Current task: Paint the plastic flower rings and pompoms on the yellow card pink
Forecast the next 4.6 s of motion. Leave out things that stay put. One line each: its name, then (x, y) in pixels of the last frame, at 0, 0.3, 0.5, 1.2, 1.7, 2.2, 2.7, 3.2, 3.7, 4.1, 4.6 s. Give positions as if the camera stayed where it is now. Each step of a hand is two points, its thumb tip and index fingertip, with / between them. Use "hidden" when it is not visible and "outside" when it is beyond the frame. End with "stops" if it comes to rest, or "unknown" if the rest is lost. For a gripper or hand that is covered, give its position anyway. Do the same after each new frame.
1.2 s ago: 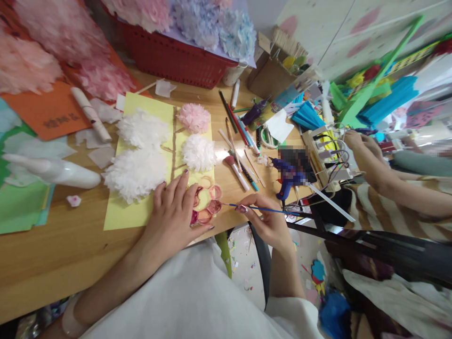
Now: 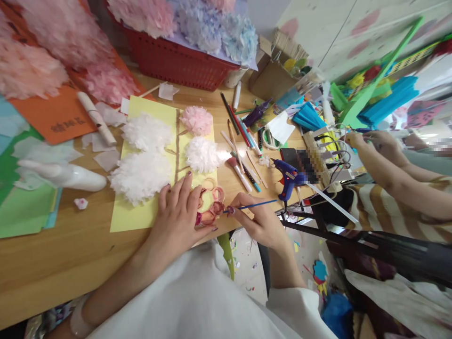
thin blue paintbrush: (249, 206) (247, 204) (248, 207) (250, 204) (252, 205) (258, 207) (259, 213) (256, 210) (257, 212) (256, 209) (257, 200)
right hand: (231, 205)/(230, 213) (230, 203)/(229, 211) (231, 206)/(229, 213) (229, 205)/(228, 213) (232, 204)/(236, 216) (242, 205)/(238, 208) (246, 212)/(242, 213) (243, 208)/(237, 208) (248, 210)/(242, 211) (246, 209)/(239, 209) (245, 202)/(245, 207)

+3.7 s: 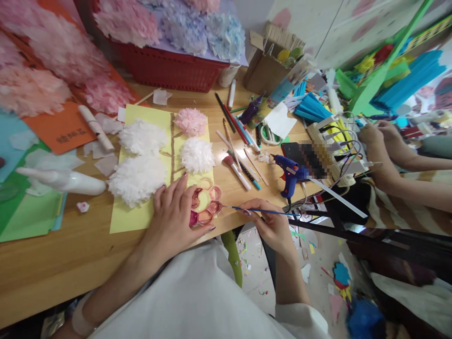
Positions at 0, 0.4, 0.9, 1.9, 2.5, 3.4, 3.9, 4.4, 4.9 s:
thin blue paintbrush: (254, 210) (253, 207) (253, 198) (251, 197) (251, 195) (251, 190) (250, 195) (249, 201) (245, 207)
right hand: (245, 208)/(239, 209) (242, 208)/(236, 208) (240, 200)/(241, 205) (241, 198)/(238, 202) (246, 192)/(246, 198) (243, 184)/(245, 195) (244, 189)/(247, 202) (244, 195)/(244, 205) (236, 201)/(234, 209)

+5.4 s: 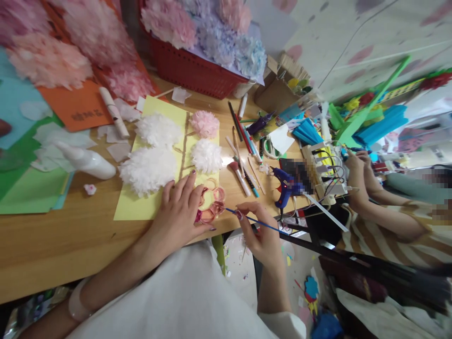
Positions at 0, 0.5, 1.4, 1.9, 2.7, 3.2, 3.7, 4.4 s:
thin blue paintbrush: (251, 218) (249, 218) (265, 204) (252, 197) (256, 195) (254, 194) (271, 210) (224, 251)
left hand: (212, 222)/(203, 187) (210, 222)/(202, 186) (213, 227)/(214, 185) unknown
right hand: (240, 215)/(236, 211) (238, 216)/(235, 218) (275, 196)/(257, 194) (258, 190)/(246, 192) (266, 189)/(257, 191) (264, 189)/(253, 192) (287, 212)/(264, 202) (247, 242)/(224, 236)

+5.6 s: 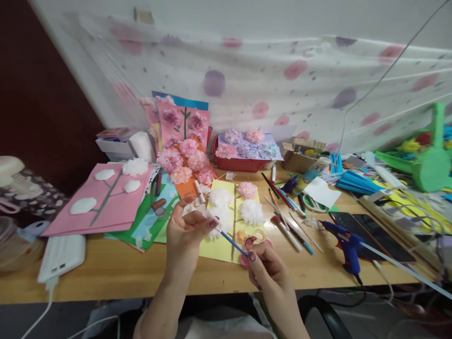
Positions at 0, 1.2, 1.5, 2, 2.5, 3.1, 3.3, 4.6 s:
thin blue paintbrush: (240, 250) (245, 245) (245, 248) (241, 246) (237, 248) (229, 251) (226, 252) (287, 201)
small white tissue square: (211, 218) (228, 215) (231, 215) (226, 217) (211, 222) (189, 215) (200, 220) (190, 232)
left hand: (218, 218)/(193, 201) (218, 210)/(228, 201) (231, 215)/(227, 207) (225, 214)/(220, 214) (215, 223)/(209, 224) (193, 218)/(189, 219) (200, 220)/(196, 220) (190, 231)/(189, 232)
right hand: (250, 252)/(249, 267) (258, 252)/(254, 269) (257, 251)/(252, 268) (249, 249)/(242, 267) (243, 251)/(240, 257) (237, 252)/(233, 278) (234, 252)/(231, 278) (293, 210)/(290, 207)

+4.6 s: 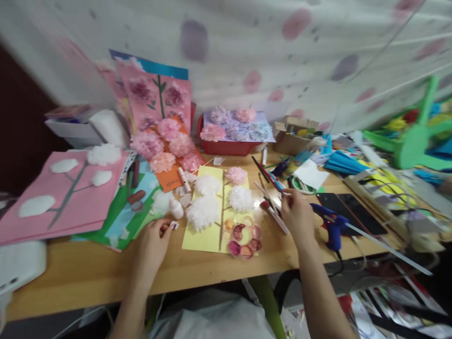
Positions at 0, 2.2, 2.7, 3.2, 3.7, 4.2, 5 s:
small clear jar of pink powder: (137, 205) (137, 205) (137, 205) (122, 212) (159, 230) (218, 270) (230, 259)
left hand: (173, 224)/(174, 226) (210, 252)/(217, 244) (205, 250)/(216, 246) (132, 207)/(126, 200) (152, 238)/(148, 224) (204, 269)/(210, 264) (209, 263)/(214, 261)
right hand: (283, 196)/(280, 192) (331, 238)/(319, 233) (282, 219)/(283, 221) (277, 224)/(278, 225) (273, 254)/(269, 247) (228, 266)/(216, 270) (230, 260)/(224, 258)

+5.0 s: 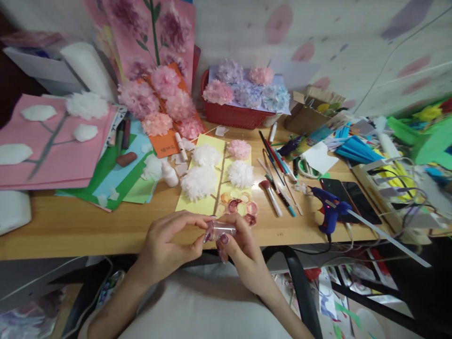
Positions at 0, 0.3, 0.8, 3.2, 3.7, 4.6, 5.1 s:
small clear jar of pink powder: (222, 231) (221, 230) (272, 221) (196, 231) (217, 228) (254, 224) (275, 216)
left hand: (200, 232)/(205, 231) (202, 235)/(205, 224) (217, 229)/(217, 213) (196, 234)/(193, 228) unknown
right hand: (222, 232)/(216, 229) (220, 235)/(215, 225) (263, 225)/(267, 214) (246, 248)/(247, 253) (309, 225)/(307, 244) (259, 233)/(257, 219) (285, 224)/(279, 212)

